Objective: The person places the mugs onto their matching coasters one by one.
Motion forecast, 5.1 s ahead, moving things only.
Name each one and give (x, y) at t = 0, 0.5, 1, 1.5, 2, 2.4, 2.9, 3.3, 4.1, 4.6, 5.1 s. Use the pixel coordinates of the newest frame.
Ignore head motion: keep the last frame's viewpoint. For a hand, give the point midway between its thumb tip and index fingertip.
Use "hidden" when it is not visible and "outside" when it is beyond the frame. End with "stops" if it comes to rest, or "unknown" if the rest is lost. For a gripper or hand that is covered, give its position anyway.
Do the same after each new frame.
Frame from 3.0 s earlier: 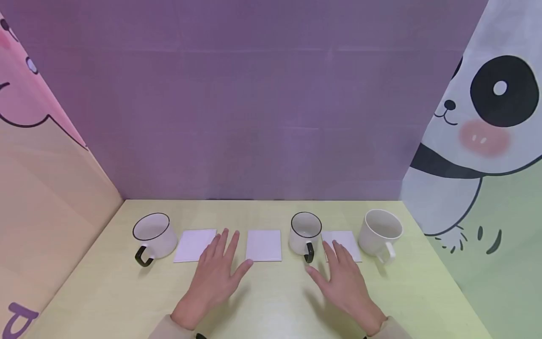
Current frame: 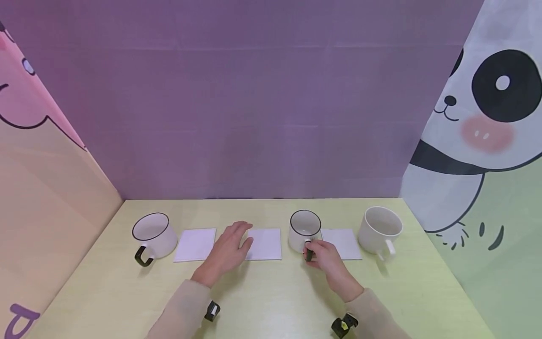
small white mug with black rim and handle: (305, 232) (305, 231) (305, 231) (306, 231) (306, 232) (306, 232) (305, 227) (304, 222) (293, 222) (285, 224) (278, 224)
left hand: (245, 230) (245, 231) (247, 235) (246, 239) stops
right hand: (297, 246) (298, 246) (298, 246) (298, 246) (297, 245) (296, 245) (295, 239) (295, 236) (283, 236) (276, 237) (269, 236)

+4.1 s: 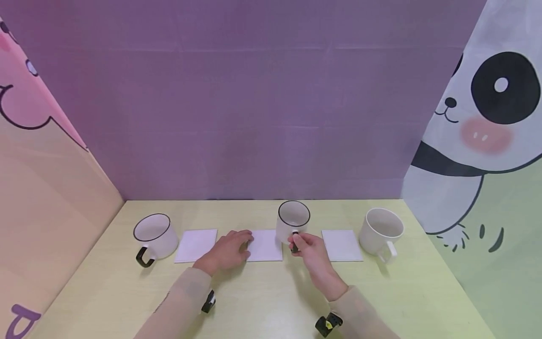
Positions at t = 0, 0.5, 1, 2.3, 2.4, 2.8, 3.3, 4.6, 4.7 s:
small white mug with black rim and handle: (293, 223) (286, 225) (278, 225) (268, 226) (268, 226) (267, 226) (266, 228) stops
right hand: (283, 237) (276, 238) (269, 237) (259, 234) (258, 234) (256, 235) (254, 242) (269, 253) (271, 253)

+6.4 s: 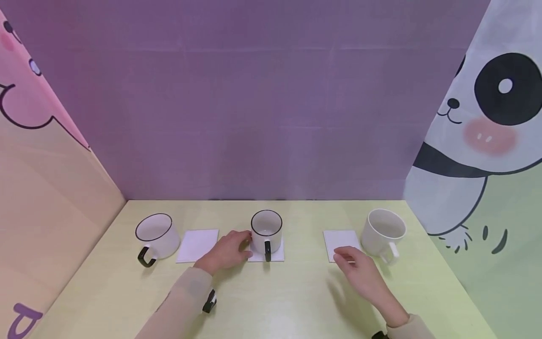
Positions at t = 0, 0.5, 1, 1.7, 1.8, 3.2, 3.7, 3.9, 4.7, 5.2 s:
left hand: (246, 243) (246, 242) (246, 243) (246, 243) (246, 243) (247, 243) (246, 242) (246, 243) (246, 244) (237, 234)
right hand: (326, 251) (342, 244) (357, 239) (373, 235) (375, 234) (387, 242) (378, 247) stops

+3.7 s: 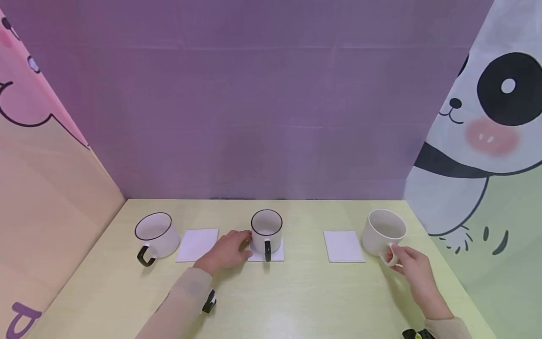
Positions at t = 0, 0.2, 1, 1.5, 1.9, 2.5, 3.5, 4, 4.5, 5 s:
left hand: (246, 242) (246, 242) (246, 243) (237, 233) (234, 223) (244, 216) (270, 218) (283, 224) (296, 226) (303, 230)

